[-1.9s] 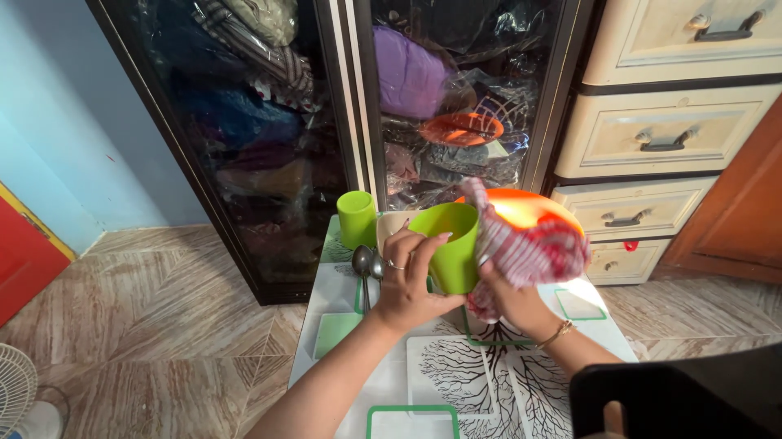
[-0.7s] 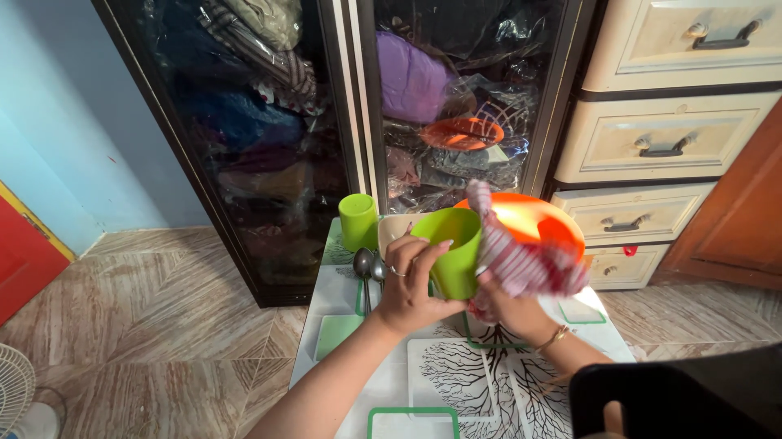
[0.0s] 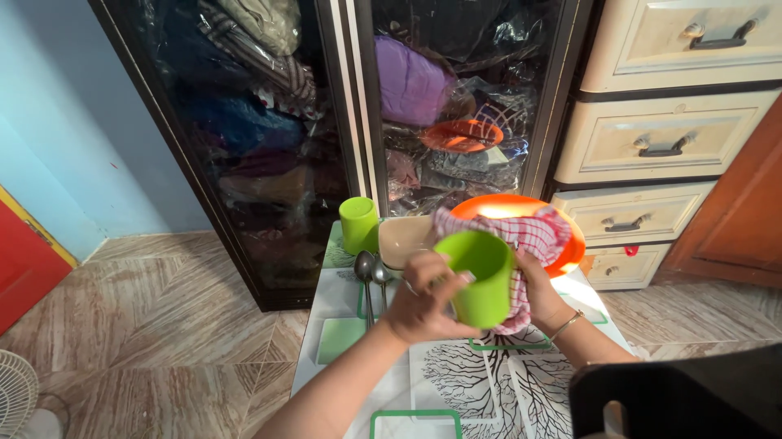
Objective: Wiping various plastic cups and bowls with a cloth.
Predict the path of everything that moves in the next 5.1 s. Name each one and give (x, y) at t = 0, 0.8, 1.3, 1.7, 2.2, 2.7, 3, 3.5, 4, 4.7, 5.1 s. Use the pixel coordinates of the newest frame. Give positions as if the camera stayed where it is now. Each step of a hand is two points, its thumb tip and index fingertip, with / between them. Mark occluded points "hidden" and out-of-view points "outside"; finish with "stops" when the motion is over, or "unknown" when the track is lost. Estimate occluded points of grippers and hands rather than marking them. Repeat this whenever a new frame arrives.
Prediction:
lime green plastic cup: (478, 276) (439, 226) (457, 245) (476, 263) (448, 243) (430, 229) (476, 260) (484, 270) (476, 264) (481, 266) (482, 270)
red and white checked cloth: (519, 246) (505, 257) (508, 259) (520, 243) (504, 260) (493, 261) (516, 239) stops
left hand: (477, 326)/(464, 275) (440, 254)/(432, 251) (460, 276)/(453, 262) (478, 296)/(469, 283) (454, 271)/(446, 260) (440, 258)/(433, 251) (475, 299)/(467, 295) (473, 308)/(472, 310) (474, 304)/(468, 299) (484, 305)/(474, 301) (484, 313)/(474, 302)
right hand: (515, 249)/(484, 254) (496, 244)/(474, 234) (505, 240)/(475, 240) (512, 234)/(480, 238) (502, 240)/(475, 238) (495, 244)/(469, 238) (510, 241)/(482, 250) (511, 243)/(484, 246) (505, 245)/(476, 248) (511, 243)/(482, 244) (513, 234)/(474, 244)

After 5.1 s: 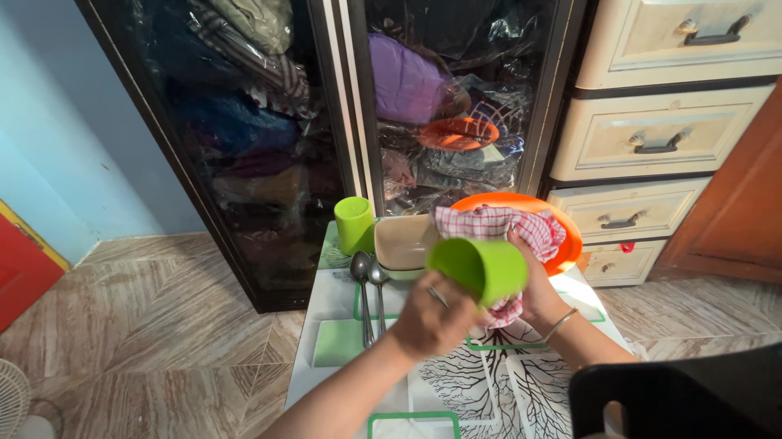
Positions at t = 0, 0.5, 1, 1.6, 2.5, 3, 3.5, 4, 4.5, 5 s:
lime green plastic cup: (480, 268) (436, 245) (461, 278) (450, 269) (487, 251) (442, 234) (347, 183) (354, 199) stops
red and white checked cloth: (513, 234) (501, 251) (515, 248) (503, 250) (547, 244) (524, 250) (495, 264) (498, 259) (503, 257) (504, 253)
beige square bowl: (403, 241) (403, 241) (403, 241) (403, 241) (403, 241) (403, 241) (403, 241) (403, 241) (419, 237) (411, 229)
left hand: (483, 312)/(473, 301) (447, 269)/(436, 264) (475, 292)/(443, 289) (442, 258)/(433, 264) (511, 327)/(482, 263) (453, 263)/(398, 215) (358, 184)/(310, 149) (365, 202)/(321, 168) (395, 243)/(370, 227) (371, 226)/(363, 230)
right hand: (510, 232)/(471, 242) (503, 237)/(476, 230) (496, 253)/(479, 251) (490, 253)/(474, 249) (519, 224)/(486, 222) (484, 245)/(473, 239) (468, 261)/(459, 260) (473, 256)/(464, 252) (482, 249)/(470, 245) (494, 243)/(484, 235)

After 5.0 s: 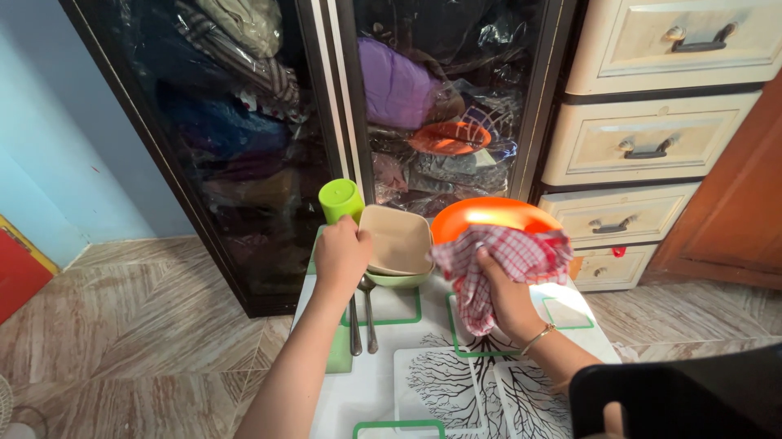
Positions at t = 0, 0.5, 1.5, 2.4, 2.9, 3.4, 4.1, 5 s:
red and white checked cloth: (495, 261) (541, 246) (463, 268) (467, 255) (447, 252) (481, 310) (462, 294) (442, 271)
beige square bowl: (397, 240) (442, 251) (428, 242) (425, 254) (422, 252) (444, 261) (407, 270) (422, 287)
left hand: (362, 234)/(354, 238) (423, 237)/(412, 224) (437, 284)/(417, 231) (447, 283)/(422, 230) (444, 280)/(423, 230) (474, 307)/(446, 220) (437, 281)/(422, 222) (406, 247)/(437, 240)
right hand: (485, 252)/(475, 243) (491, 245)/(489, 231) (447, 287)/(441, 249) (472, 262)/(467, 251) (457, 288)/(456, 247) (475, 258)/(460, 235) (454, 301)/(458, 253) (438, 303)/(441, 267)

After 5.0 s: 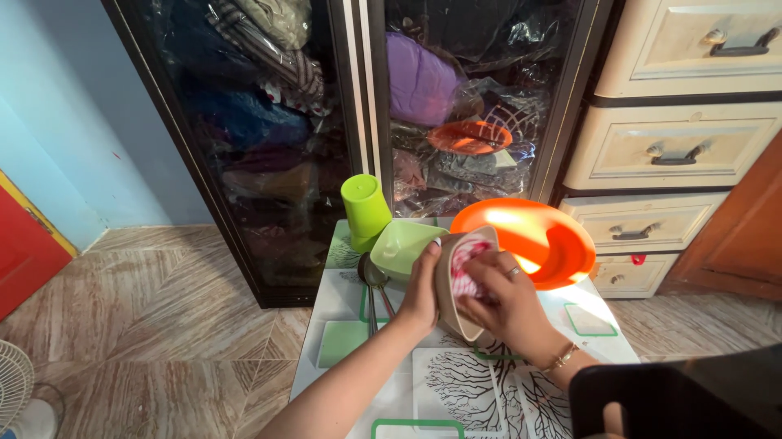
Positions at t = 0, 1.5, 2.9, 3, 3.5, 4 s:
red and white checked cloth: (467, 268) (490, 268) (529, 227) (509, 235) (480, 273) (484, 285)
beige square bowl: (464, 283) (468, 283) (459, 266) (454, 264) (448, 265) (453, 270)
left hand: (429, 243)/(460, 237) (445, 248)/(465, 235) (427, 254)/(442, 220) (425, 254)/(436, 217) (427, 270)/(433, 219) (437, 279)/(448, 227)
right hand: (461, 300)/(466, 265) (482, 282)/(494, 247) (531, 251)/(564, 231) (514, 262)/(546, 238) (485, 289)/(467, 259) (497, 281)/(466, 270)

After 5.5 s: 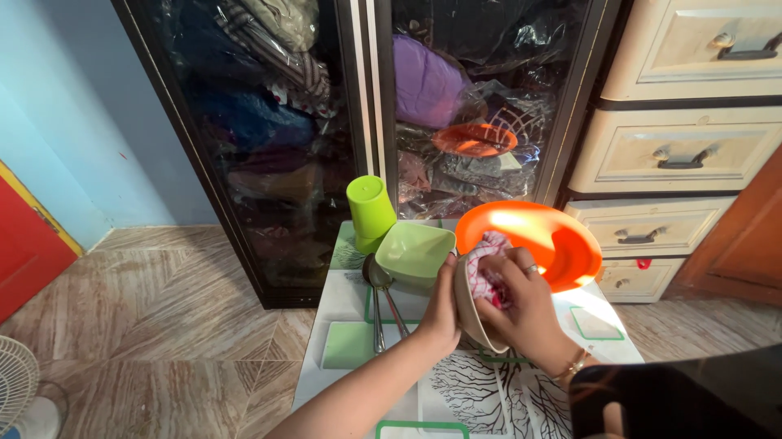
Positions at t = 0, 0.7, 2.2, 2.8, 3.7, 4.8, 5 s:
red and white checked cloth: (486, 268) (483, 286) (492, 303) (489, 293) (487, 288) (493, 318) (497, 273)
beige square bowl: (474, 301) (477, 295) (469, 288) (473, 291) (476, 299) (473, 291) (463, 278)
left hand: (445, 256)/(483, 254) (442, 257)/(477, 255) (456, 266)/(469, 238) (445, 258)/(470, 242) (447, 258)/(477, 254) (459, 279)/(473, 239) (451, 274)/(461, 227)
right hand: (478, 299)/(485, 263) (473, 315)/(475, 273) (486, 317)/(474, 282) (496, 306)/(490, 268) (476, 310)/(482, 273) (481, 326)/(472, 287) (500, 293)/(499, 256)

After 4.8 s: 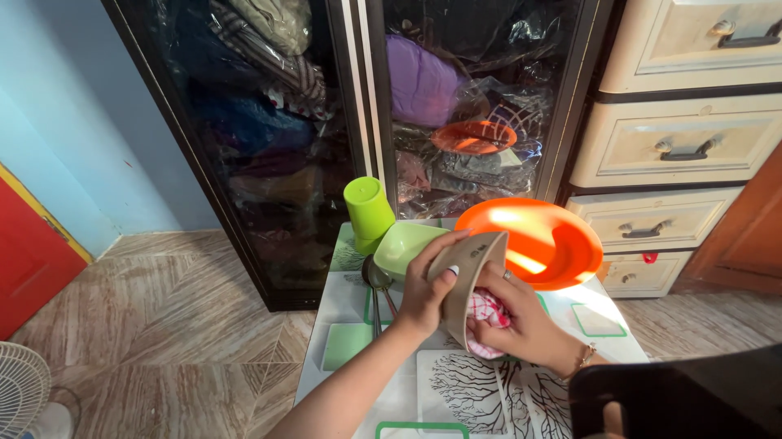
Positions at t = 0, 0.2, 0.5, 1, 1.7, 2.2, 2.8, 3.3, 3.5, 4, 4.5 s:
red and white checked cloth: (487, 315) (492, 269) (516, 309) (547, 263) (536, 243) (483, 269) (525, 251) (538, 238) (471, 303) (515, 269) (539, 237)
beige square bowl: (467, 288) (455, 275) (479, 280) (487, 253) (463, 246) (436, 228) (471, 268) (484, 275) (495, 251) (475, 267) (485, 267)
left hand: (451, 276)/(467, 236) (442, 271)/(454, 224) (476, 315)/(453, 231) (484, 305)/(434, 218) (456, 262)/(426, 211) (425, 244)/(397, 219) (486, 289)/(451, 238) (487, 300)/(473, 250) (492, 301)/(481, 258) (481, 292)/(470, 251) (480, 293)/(470, 249)
right hand: (476, 323)/(466, 284) (495, 289)/(493, 252) (510, 272)/(481, 255) (531, 269)/(508, 251) (516, 262)/(523, 234) (470, 312)/(481, 259) (520, 283)/(524, 242) (530, 267)/(541, 227) (468, 325)/(475, 299) (515, 297)/(518, 257) (534, 252)/(538, 222)

